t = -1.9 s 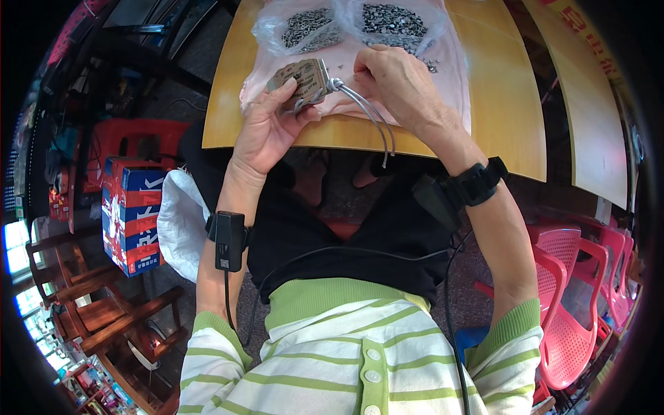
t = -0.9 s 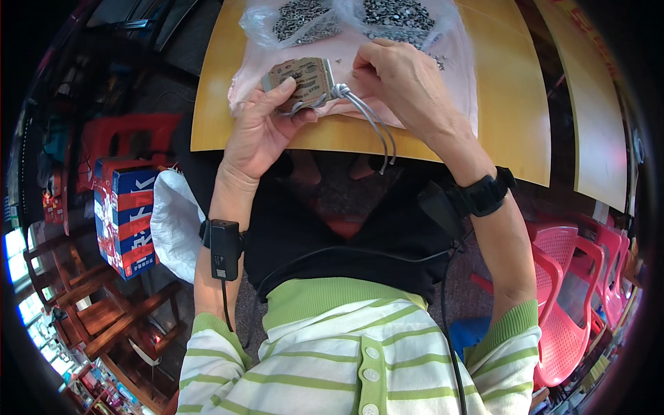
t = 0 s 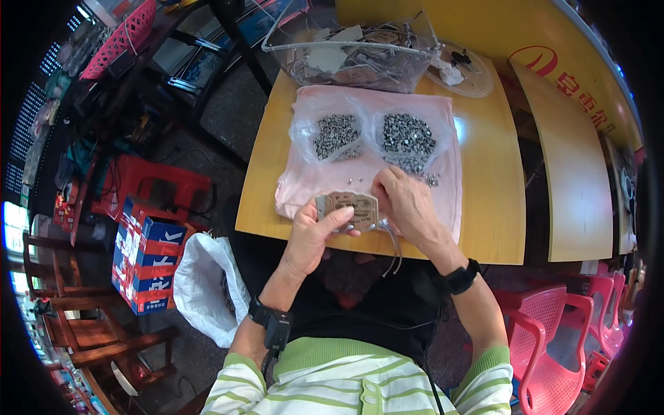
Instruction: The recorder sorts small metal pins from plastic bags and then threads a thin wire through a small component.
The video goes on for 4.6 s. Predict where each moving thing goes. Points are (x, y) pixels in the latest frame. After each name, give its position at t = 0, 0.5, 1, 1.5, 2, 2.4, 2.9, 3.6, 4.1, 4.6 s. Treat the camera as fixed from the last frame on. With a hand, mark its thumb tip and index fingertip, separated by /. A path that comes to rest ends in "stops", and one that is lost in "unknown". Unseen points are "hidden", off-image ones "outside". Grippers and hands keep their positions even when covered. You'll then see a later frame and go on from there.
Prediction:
metal plate with brown paper backing and grey wires: (349, 211) (353, 213) (356, 216) (355, 218) (352, 227) (353, 231) (352, 227) (351, 223) (359, 222) (357, 222)
left hand: (349, 210)/(350, 201) (353, 210)/(352, 203) (358, 213)/(356, 209) (355, 215)/(355, 210) (353, 228)/(352, 220) (355, 232)/(353, 228) (352, 228)/(351, 221) (349, 218)/(348, 212) (358, 219)/(357, 212) (358, 220)/(356, 211)
right hand: (381, 190)/(383, 188) (382, 201)/(384, 190) (381, 203)/(386, 192) (378, 199)/(382, 197) (375, 208)/(381, 198) (379, 198)/(380, 192) (378, 200)/(383, 197) (381, 198)/(386, 195) (369, 198)/(368, 211) (368, 200)/(370, 213)

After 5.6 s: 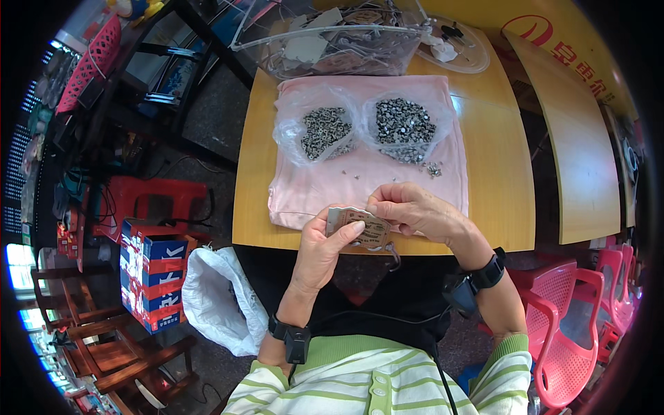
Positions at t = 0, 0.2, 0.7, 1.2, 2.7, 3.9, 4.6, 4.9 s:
left hand: (358, 224)/(356, 212) (355, 223)/(355, 211) (354, 219)/(355, 208) (355, 219)/(355, 207) (344, 219)/(348, 210) (349, 221)/(346, 211) (348, 212)/(343, 200) (350, 214)/(347, 201)
right hand: (372, 205)/(373, 219) (372, 203)/(372, 216) (374, 211)/(374, 215) (373, 210)/(371, 210) (368, 216)/(364, 213) (376, 219)/(370, 214) (382, 215)/(375, 212) (385, 218)/(377, 217)

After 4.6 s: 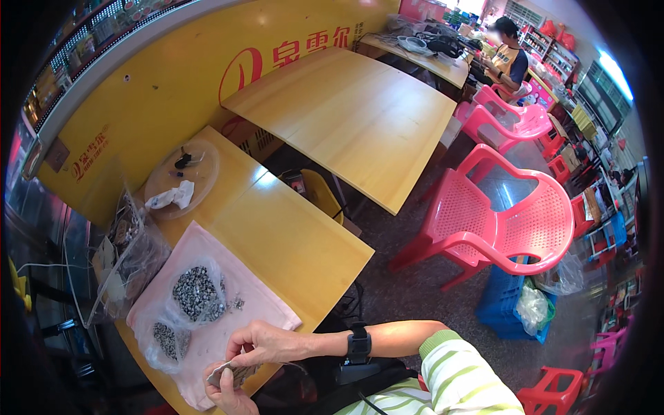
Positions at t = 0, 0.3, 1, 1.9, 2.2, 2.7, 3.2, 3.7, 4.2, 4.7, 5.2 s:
metal plate with brown paper backing and grey wires: (230, 373) (232, 374) (230, 372) (244, 364) (246, 368) (245, 366) (246, 366) (246, 368) (245, 368) (245, 366) (247, 373)
left hand: (224, 372)/(217, 366) (225, 373)/(218, 366) (224, 372)/(218, 363) (238, 361)/(238, 353) (239, 366)/(238, 356) (238, 362)/(238, 354) (243, 362)/(243, 355) (242, 364)/(243, 357) (239, 365)/(240, 356) (238, 362)/(238, 357) (241, 370)/(240, 361)
right hand: (234, 363)/(234, 361) (237, 364)/(238, 362) (233, 361)/(238, 361) (248, 350)/(246, 350) (249, 352)/(248, 352) (248, 350)/(245, 351) (252, 353)/(249, 349) (250, 353)/(251, 351) (247, 352)/(248, 352) (245, 350)/(246, 354) (251, 354)/(250, 348)

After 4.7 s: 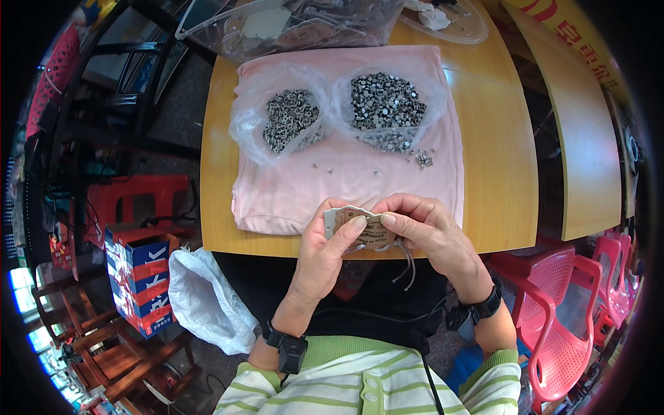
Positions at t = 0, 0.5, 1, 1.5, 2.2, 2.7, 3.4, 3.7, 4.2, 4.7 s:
metal plate with brown paper backing and grey wires: (359, 227) (359, 239) (342, 246) (337, 230) (332, 238) (337, 246) (340, 246) (341, 239) stops
small metal pin: (375, 172) (375, 172) (375, 172) hidden hidden (381, 177) (378, 187) hidden hidden hidden
left hand: (358, 217)/(355, 209) (356, 230)/(361, 218) (335, 239)/(346, 220) (332, 224)/(348, 207) (338, 237)/(349, 219) (354, 252)/(355, 232) (358, 254)/(355, 230) (358, 244)/(359, 227) (355, 241)/(357, 224) (354, 238)/(354, 223)
right hand: (388, 214)/(373, 216) (397, 228)/(393, 217) (383, 239)/(380, 232) (383, 189)/(382, 182) (388, 182)/(390, 176) (390, 183)/(391, 176) (391, 192)/(392, 186) (387, 187)/(390, 185) (379, 221)/(382, 215) (378, 225)/(372, 229)

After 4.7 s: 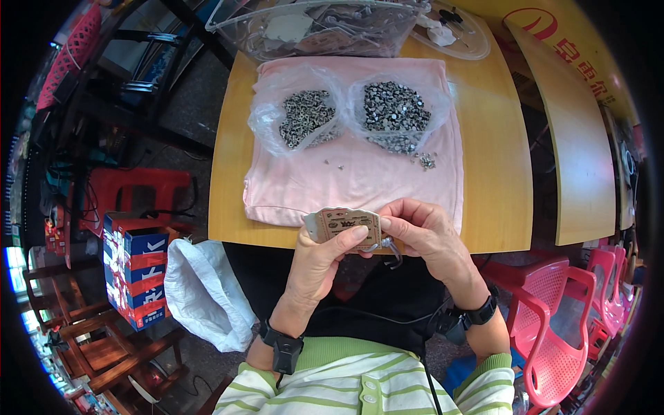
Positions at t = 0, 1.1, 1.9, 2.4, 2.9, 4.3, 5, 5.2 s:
metal plate with brown paper backing and grey wires: (344, 228) (343, 225) (340, 223) (339, 223) (340, 227) (359, 234) (352, 230) (352, 231)
left hand: (360, 229)/(361, 217) (360, 223)/(358, 212) (357, 222)/(353, 208) (355, 222)/(349, 207) (360, 227)/(354, 213) (343, 218)/(351, 212) (338, 217)/(344, 210) (337, 219)/(343, 210)
right hand: (384, 218)/(377, 223) (381, 229)/(378, 220) (380, 224)/(375, 217) (377, 225)/(374, 216) (378, 225)/(374, 223) (395, 220)/(387, 223) (426, 175)/(435, 172) (430, 176)/(436, 174)

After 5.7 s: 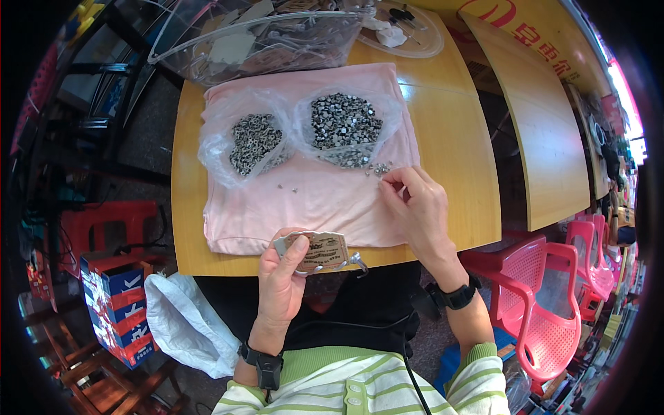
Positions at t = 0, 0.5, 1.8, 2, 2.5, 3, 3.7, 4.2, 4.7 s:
metal plate with brown paper backing and grey wires: (313, 251) (314, 248) (343, 250) stops
left hand: (300, 242)/(303, 232) (302, 241)/(305, 230) (330, 244)/(328, 231) (334, 245)/(332, 231) (333, 242)/(327, 235) (334, 241)/(329, 234) stops
right hand: (385, 187)/(393, 184) (378, 213)/(381, 202) (345, 216)/(342, 219) (344, 219)/(341, 227) (341, 221)/(342, 230) (344, 221)/(341, 231) (345, 220)/(341, 231) (346, 219)/(343, 230) (348, 225)/(341, 227)

